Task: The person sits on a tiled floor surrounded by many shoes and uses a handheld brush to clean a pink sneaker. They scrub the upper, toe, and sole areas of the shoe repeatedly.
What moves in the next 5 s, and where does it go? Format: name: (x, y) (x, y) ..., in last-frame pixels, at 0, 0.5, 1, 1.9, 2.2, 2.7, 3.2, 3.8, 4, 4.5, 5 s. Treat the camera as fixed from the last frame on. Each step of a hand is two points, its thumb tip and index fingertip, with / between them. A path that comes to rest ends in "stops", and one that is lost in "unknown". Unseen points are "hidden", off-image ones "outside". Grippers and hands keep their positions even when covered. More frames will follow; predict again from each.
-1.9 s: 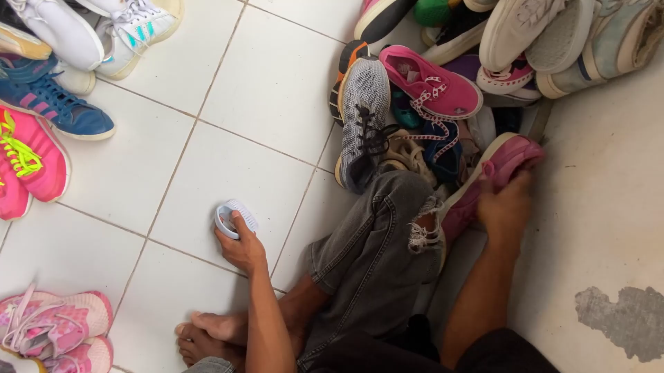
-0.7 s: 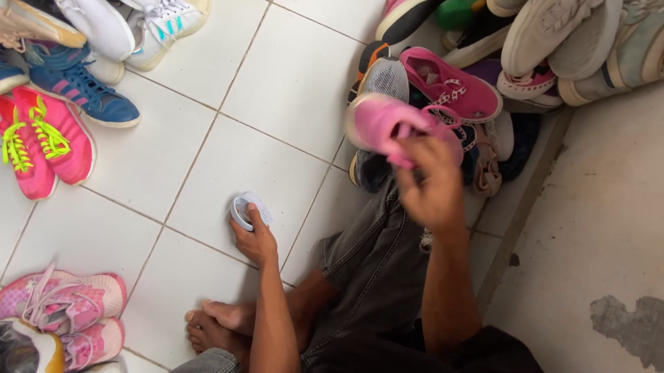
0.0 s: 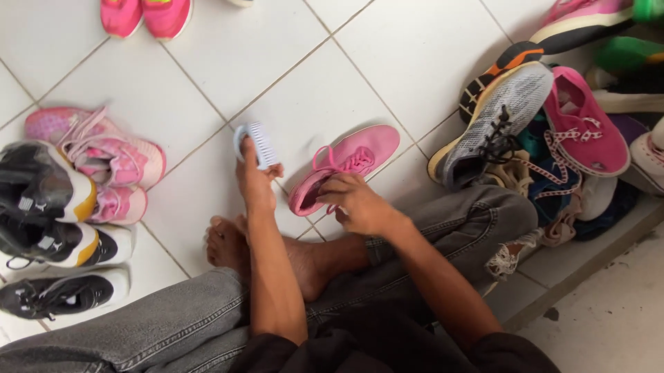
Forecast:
light blue scrub brush: (256, 146) (248, 154) (256, 152) (251, 155) (252, 156) (254, 157) (257, 158) (259, 156) (263, 156) (275, 161) (217, 152)
pink lace-up sneaker: (345, 168) (321, 171) stops
pink lace-up sneaker: (581, 18) (581, 18) outside (310, 105) (309, 102) (309, 102) (309, 102) (309, 102) (309, 102) (273, 106) (221, 120)
gray knit sneaker with black laces: (493, 124) (493, 124) (493, 124) (493, 124) (493, 124) (480, 71) (491, 15) (476, 13) stops
shoe with black and orange sole: (496, 73) (496, 73) (496, 73) (496, 73) (496, 73) (496, 73) (496, 73) (429, 56) (423, 62) stops
left hand: (249, 140)/(254, 139) (245, 146)/(243, 144) (257, 148)/(250, 147) (250, 146)/(245, 146) (251, 149)/(245, 148) (252, 152)/(252, 147) (257, 153)/(253, 148) (260, 151)/(254, 146) (263, 148)/(256, 147) (272, 158)/(265, 159) (224, 148)/(194, 152)
right hand: (336, 212)/(319, 203) (485, 46)/(496, 27) (520, 4)/(555, 12) (343, 150)/(343, 135) (392, 166)/(444, 121) (502, 90)/(523, 74) (463, 69)/(498, 32) (416, 73)/(437, 34) (363, 100)/(388, 59) (326, 147)/(315, 110) (329, 131)/(359, 93)

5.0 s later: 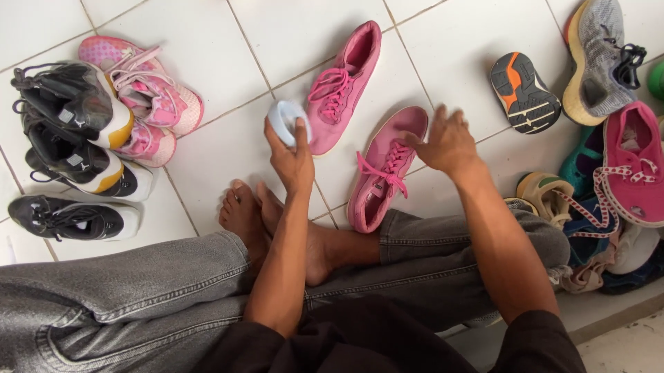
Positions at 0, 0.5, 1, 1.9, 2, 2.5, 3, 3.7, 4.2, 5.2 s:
light blue scrub brush: (289, 122) (357, 150) (373, 161) (367, 153) (378, 160) (373, 158) (361, 125) (365, 144) (360, 133) (344, 117)
pink lace-up sneaker: (388, 168) (384, 145) (393, 143) (394, 151) (394, 151) (395, 151) (396, 148) stops
left hand: (298, 121)/(269, 115) (363, 148)/(350, 136) (386, 181)/(374, 142) (378, 173)/(363, 147) (389, 178)/(376, 155) (381, 175)/(371, 139) (367, 136)/(350, 104) (357, 159)/(353, 122) (372, 148)/(355, 125) (358, 127)/(331, 106)
right hand: (400, 137)/(441, 110) (371, 152)/(406, 141) (393, 156)/(407, 138) (413, 176)/(408, 137) (413, 171)/(404, 134) (424, 168)/(404, 133) (422, 163)/(402, 129) (422, 157)/(400, 128) (421, 158)/(400, 127) (417, 152)/(397, 124)

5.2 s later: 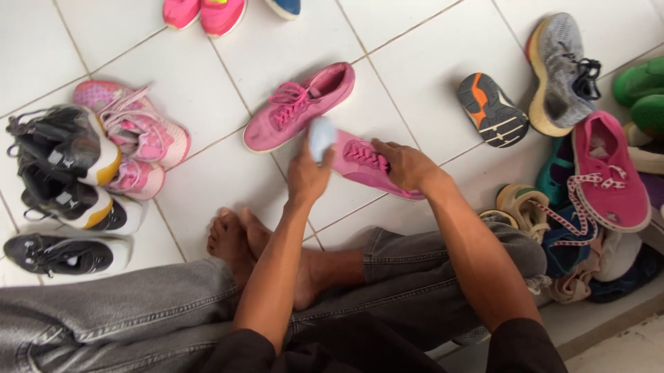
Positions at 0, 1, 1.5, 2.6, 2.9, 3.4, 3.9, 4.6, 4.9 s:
light blue scrub brush: (322, 138) (319, 153) (318, 154) (316, 155) (316, 154) (315, 155) (317, 153) (337, 156) (335, 154)
pink lace-up sneaker: (368, 163) (369, 170) (370, 172) (365, 165) (371, 168) (371, 170) stops
left hand: (335, 147)/(309, 128) (331, 162)/(306, 140) (331, 162)/(306, 143) (330, 160)/(303, 145) (330, 159)/(304, 145) (331, 159)/(305, 145) (330, 158)/(303, 143) (347, 165)/(322, 141) (345, 166)/(325, 141)
right hand: (394, 167)/(374, 141) (388, 176)/(398, 174) (396, 179)/(403, 183) (401, 172)/(408, 169) (402, 182)/(411, 158) (412, 188)/(411, 185) (400, 195)/(403, 185) (397, 204)/(401, 200) (407, 194)/(408, 188)

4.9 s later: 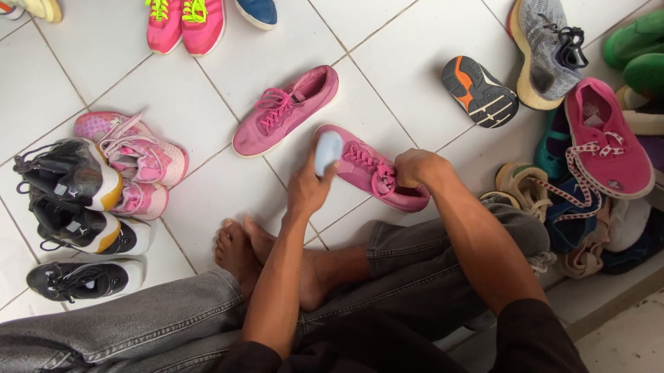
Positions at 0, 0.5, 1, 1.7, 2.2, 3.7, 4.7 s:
light blue scrub brush: (328, 152) (319, 144) (311, 141) (312, 145) (324, 151) (343, 145) (342, 147)
pink lace-up sneaker: (370, 169) (372, 168) (369, 160) (359, 157) (361, 158) (365, 150) (368, 144)
left hand: (338, 163)/(317, 141) (331, 153)/(314, 140) (319, 147)/(303, 143) (320, 153)/(304, 147) (329, 161)/(327, 162) (355, 154)/(342, 138) (348, 159)/(338, 151)
right hand: (406, 184)/(407, 178) (407, 180)/(403, 177) (404, 165)/(403, 155) (399, 165)/(400, 139) (398, 168)/(397, 139) (399, 153)/(384, 127) (402, 153)/(401, 138)

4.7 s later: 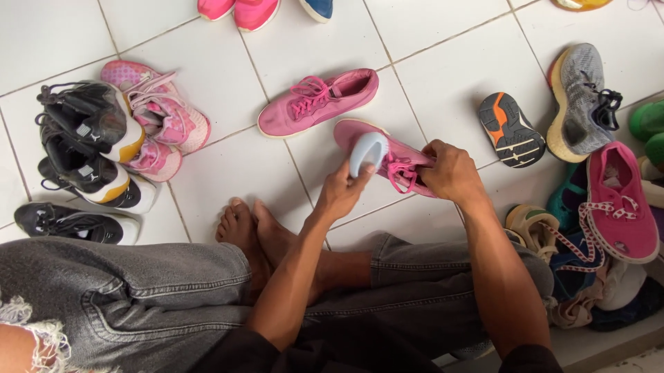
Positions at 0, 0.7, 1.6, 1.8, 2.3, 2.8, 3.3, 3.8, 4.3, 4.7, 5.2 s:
light blue scrub brush: (368, 154) (363, 160) (378, 150) (395, 160) (411, 168) (396, 160) (373, 159) (422, 178) (380, 151) (358, 149) (363, 152)
pink lace-up sneaker: (392, 157) (392, 167) (398, 160) (407, 171) (396, 145) (392, 155) (402, 154) (397, 141) (408, 150) stops
left hand: (373, 168)/(361, 158) (370, 171)/(364, 179) (376, 160)/(364, 148) (400, 173)/(389, 148) (425, 184)/(407, 132) (412, 168)/(392, 129) (390, 166)/(366, 132) (443, 196)/(427, 146) (392, 155)/(372, 122) (370, 150)/(348, 123) (381, 152)/(355, 124)
right hand: (424, 173)/(424, 159) (410, 170)/(410, 166) (425, 147)/(413, 147) (438, 143)/(413, 144) (432, 139)/(422, 130) (439, 134)/(415, 131) (440, 135)/(414, 149) (453, 131)/(424, 156) (453, 132)/(425, 159) (457, 132)/(430, 160) (450, 127)/(429, 158)

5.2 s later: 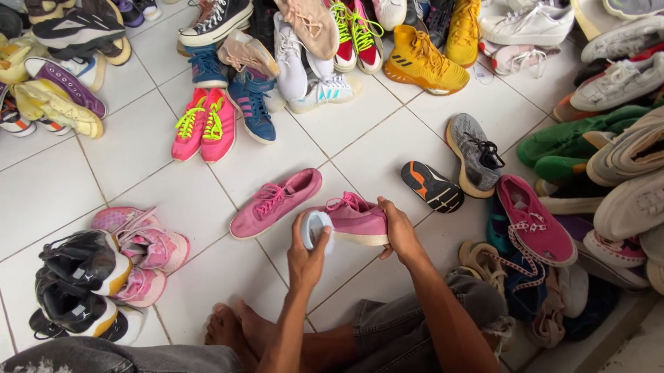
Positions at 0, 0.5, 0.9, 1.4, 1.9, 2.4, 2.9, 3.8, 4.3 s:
light blue scrub brush: (316, 231) (333, 235) (355, 240) (342, 234) (340, 234) (358, 241) (351, 238) (353, 241) (343, 238)
pink lace-up sneaker: (348, 221) (353, 222) (344, 224) (339, 223) (336, 222) (328, 225) (346, 198) (371, 197) (385, 193)
left hand: (329, 227)/(306, 211) (344, 235)/(325, 212) (371, 250)/(352, 217) (355, 242)/(333, 210) (354, 244)/(333, 211) (374, 257)/(355, 215) (369, 255)/(346, 212) (374, 250)/(348, 212) (357, 247)/(327, 216)
right hand: (375, 196)/(371, 222) (376, 198)/(372, 219) (375, 202)/(370, 219) (370, 201)/(363, 221) (375, 196)/(360, 226) (358, 214)/(350, 228) (373, 198)/(355, 213) (374, 193)/(355, 205) (389, 193)/(370, 197)

